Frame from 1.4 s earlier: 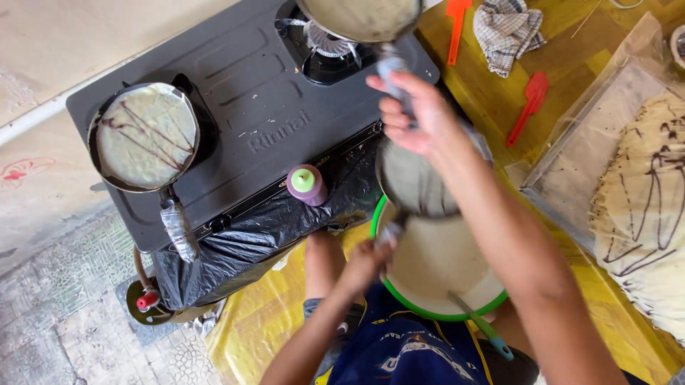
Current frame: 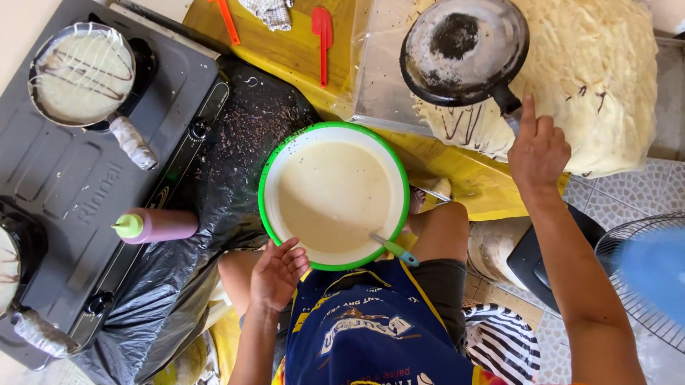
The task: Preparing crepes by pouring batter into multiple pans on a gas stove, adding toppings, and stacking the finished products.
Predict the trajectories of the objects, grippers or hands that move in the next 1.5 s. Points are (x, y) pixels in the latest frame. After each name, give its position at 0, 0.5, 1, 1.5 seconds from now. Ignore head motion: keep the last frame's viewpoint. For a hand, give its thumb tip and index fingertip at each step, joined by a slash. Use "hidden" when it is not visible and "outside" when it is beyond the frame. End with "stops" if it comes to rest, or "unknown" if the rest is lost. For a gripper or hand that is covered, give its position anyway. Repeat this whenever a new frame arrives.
frying pan with wrapped handle: (464, 50) (433, 35) (329, 13) outside
left hand: (271, 241)/(297, 241) (337, 229)/(345, 229) (397, 116)/(392, 120) (429, 67)/(418, 51)
right hand: (538, 131)/(529, 97) (517, 102)/(497, 56) (405, 102)/(386, 133) (465, 49)/(470, 47)

